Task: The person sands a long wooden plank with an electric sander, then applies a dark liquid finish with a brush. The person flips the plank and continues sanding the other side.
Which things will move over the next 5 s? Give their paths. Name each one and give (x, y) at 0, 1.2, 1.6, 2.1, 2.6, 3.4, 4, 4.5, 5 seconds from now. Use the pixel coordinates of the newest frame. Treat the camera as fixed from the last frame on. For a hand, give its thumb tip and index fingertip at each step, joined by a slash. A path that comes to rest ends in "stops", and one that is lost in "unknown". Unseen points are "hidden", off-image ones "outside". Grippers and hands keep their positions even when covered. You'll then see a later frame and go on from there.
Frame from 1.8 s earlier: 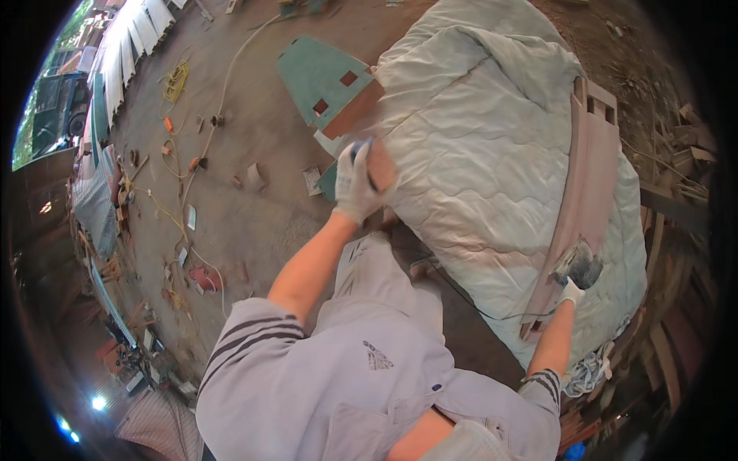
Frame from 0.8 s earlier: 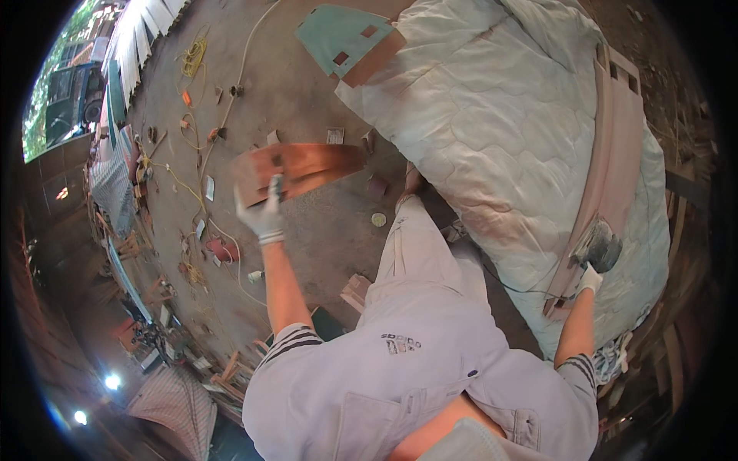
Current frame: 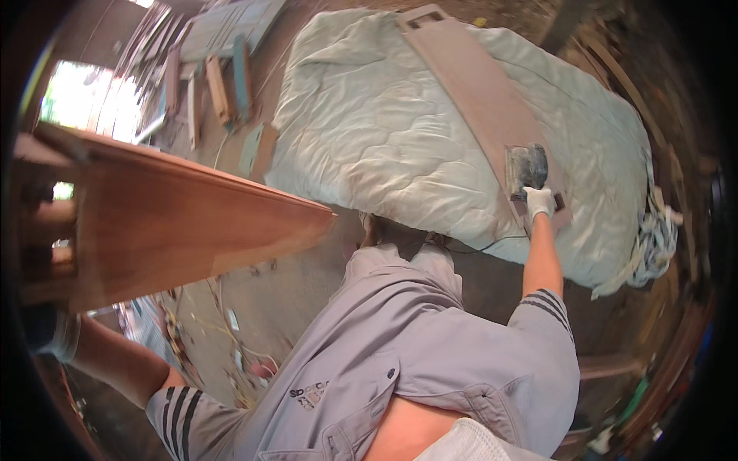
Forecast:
narrow reddish wooden plank: (184, 219) (373, 117) (382, 148) stops
dusty electric sander: (526, 172) (466, 184) (391, 135) (323, 73) (389, 126) (395, 130) (315, 71) (384, 117) (464, 199)
left hand: (37, 259)/(30, 254) (279, 39)/(295, 45) (356, 109)/(353, 99) (318, 51)/(320, 60) (381, 96)/(380, 106) (394, 110)/(392, 114) (317, 54)/(319, 63) (378, 91)/(383, 103) (471, 177)/(468, 187)
right hand: (525, 188)/(539, 191) (459, 211)/(473, 208) (399, 149)/(412, 137) (327, 83)/(338, 78) (396, 138)/(406, 128) (387, 144)/(402, 124) (304, 77)/(320, 59) (376, 129)/(389, 106) (463, 219)/(478, 191)

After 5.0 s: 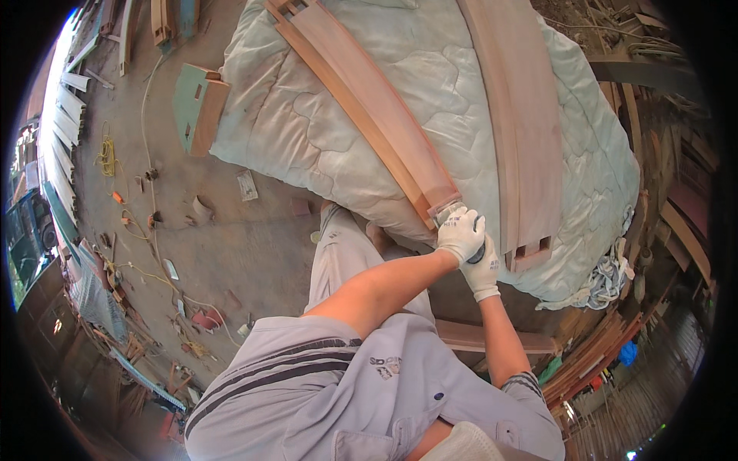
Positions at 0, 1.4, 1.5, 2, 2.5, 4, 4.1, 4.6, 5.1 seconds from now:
dusty electric sander: (464, 233) (390, 129) (415, 172) (469, 235) (393, 89) (405, 131) (416, 162) (462, 241) (446, 187)
left hand: (482, 217)/(473, 222) (399, 106)/(390, 104) (425, 150)/(415, 148) (484, 221)/(474, 220) (407, 67)/(396, 69) (416, 99)/(404, 102) (431, 139)/(420, 136) (474, 230)/(466, 223) (465, 164)/(452, 158)
right hand: (455, 252)/(479, 226) (377, 149)/(403, 125) (401, 191)/(428, 164) (457, 252)/(482, 232) (373, 100)/(401, 82) (388, 140)/(413, 125) (406, 170)/(426, 156) (463, 258)/(472, 237) (445, 201)/(455, 179)

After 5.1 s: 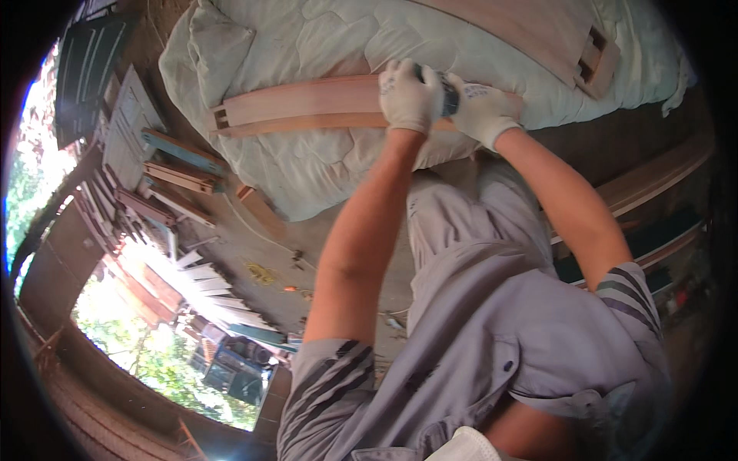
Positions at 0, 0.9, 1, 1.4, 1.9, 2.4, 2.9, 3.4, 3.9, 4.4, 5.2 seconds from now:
dusty electric sander: (438, 95) (400, 96) (363, 103) (460, 111) (368, 104) (240, 121) (271, 105) (444, 93) (485, 146) (440, 145) (428, 148)
left hand: (421, 65)/(412, 71) (369, 70)/(369, 73) (336, 80)/(339, 83) (430, 92)/(431, 98) (344, 81)/(351, 89) (215, 111)/(227, 111) (246, 93)/(247, 92) (412, 67)/(416, 74) (464, 130)/(464, 135) (412, 123)/(417, 131) (390, 128)/(397, 135)
right hand: (455, 104)/(444, 76) (425, 100)/(419, 76) (396, 103)/(388, 84) (472, 128)/(464, 93) (374, 126)/(363, 88) (243, 137)/(237, 110) (264, 127)/(257, 94) (451, 117)/(451, 73) (500, 165)/(499, 129) (458, 159)/(456, 126) (459, 167)/(449, 135)

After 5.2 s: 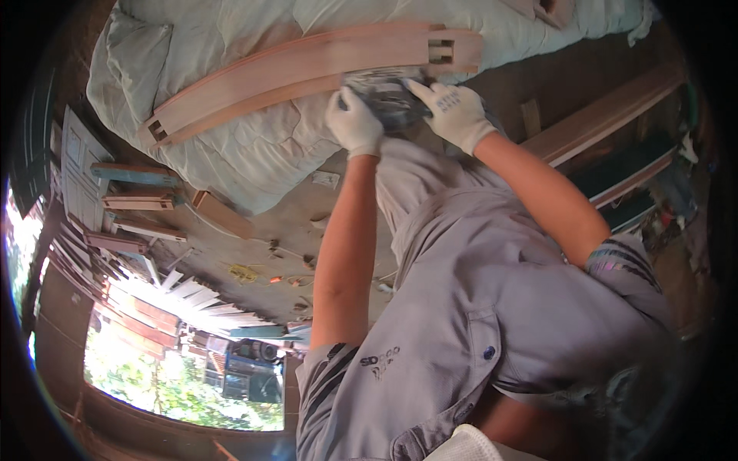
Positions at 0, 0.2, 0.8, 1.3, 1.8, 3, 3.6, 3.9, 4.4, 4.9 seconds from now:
dusty electric sander: (386, 100) (420, 96) (362, 100) (396, 91) (292, 107) (217, 138) (204, 137) (210, 133) (220, 131) (191, 141)
left hand: (340, 87)/(348, 93) (381, 85)/(387, 89) (324, 92)/(324, 96) (359, 87)/(364, 89) (260, 113)/(259, 114) (185, 148)/(188, 144) (184, 141)/(182, 144) (191, 143)/(188, 146) (199, 137)/(196, 139) (166, 149)/(168, 143)
right hand: (424, 115)/(408, 82) (458, 114)/(441, 81) (401, 108)/(381, 80) (436, 108)/(418, 74) (333, 118)/(313, 84) (241, 151)/(230, 117) (229, 146)/(215, 115) (238, 147)/(226, 110) (252, 139)/(238, 103) (212, 151)/(206, 117)

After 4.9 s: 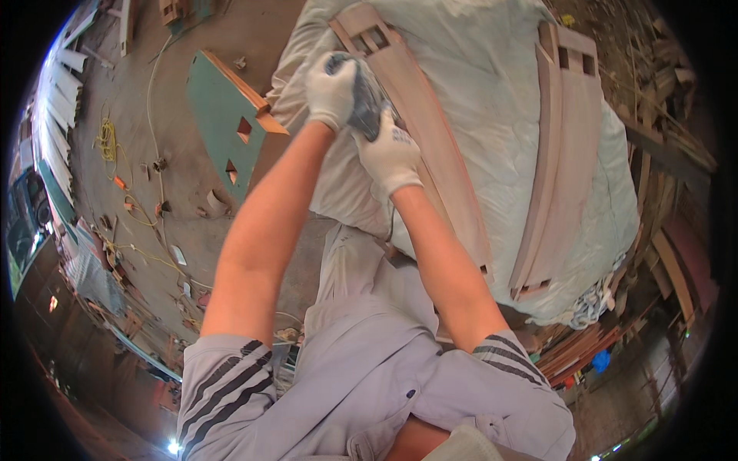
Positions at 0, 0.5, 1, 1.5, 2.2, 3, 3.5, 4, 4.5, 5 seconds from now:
dusty electric sander: (362, 98) (400, 171) (442, 248) (446, 266) (441, 273) (433, 229) (385, 144) (354, 90) (416, 189) (454, 264)
left hand: (350, 62)/(352, 59) (390, 135)/(388, 129) (442, 231)/(438, 225) (444, 254)/(440, 246) (433, 263)/(429, 254) (430, 210)/(425, 204) (386, 126)/(364, 108) (349, 60)/(337, 54) (422, 175)/(401, 158) (467, 272)/(448, 252)
right hand: (356, 133)/(387, 108) (399, 203)/(422, 175) (437, 269)/(451, 246) (440, 287)/(456, 265) (443, 295)/(456, 272) (430, 258)/(448, 229) (390, 179)/(410, 149) (368, 127)/(384, 96) (417, 216)/(438, 187) (453, 284)/(467, 266)

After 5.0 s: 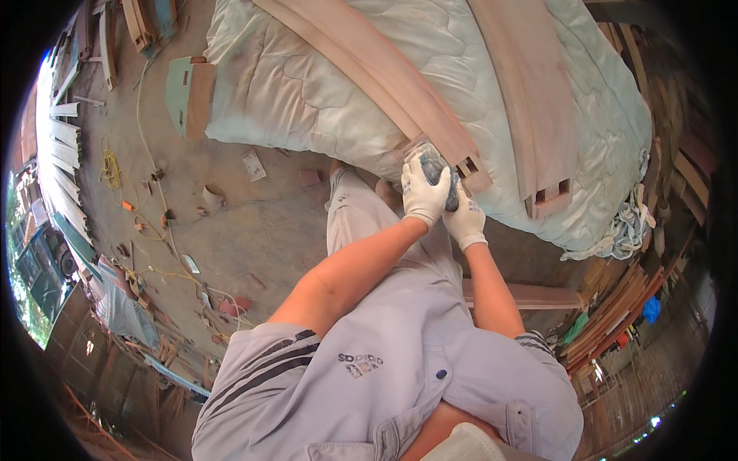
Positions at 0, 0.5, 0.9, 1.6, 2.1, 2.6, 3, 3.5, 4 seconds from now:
narrow reddish wooden plank: (386, 75) (386, 75) (386, 75) (386, 75) (386, 75) (386, 75) (386, 75) (386, 75) (370, 73)
dusty electric sander: (434, 173) (394, 129) (333, 73) (434, 172) (330, 69) (252, 16) (319, 69) (442, 213) (478, 263)
left hand: (446, 170)/(418, 154) (391, 108)/(375, 105) (319, 45)/(314, 48) (433, 158)/(419, 151) (307, 40)/(309, 46) outside (292, 40)/(299, 44) (398, 150)/(410, 119) (387, 109)/(428, 84)
right hand: (444, 203)/(456, 179) (406, 161)/(420, 131) (355, 104)/(364, 74) (439, 204)/(454, 180) (344, 96)/(361, 70) (271, 34)/(287, 13) (339, 99)/(351, 69) (442, 247)/(463, 223) (464, 280)/(473, 281)

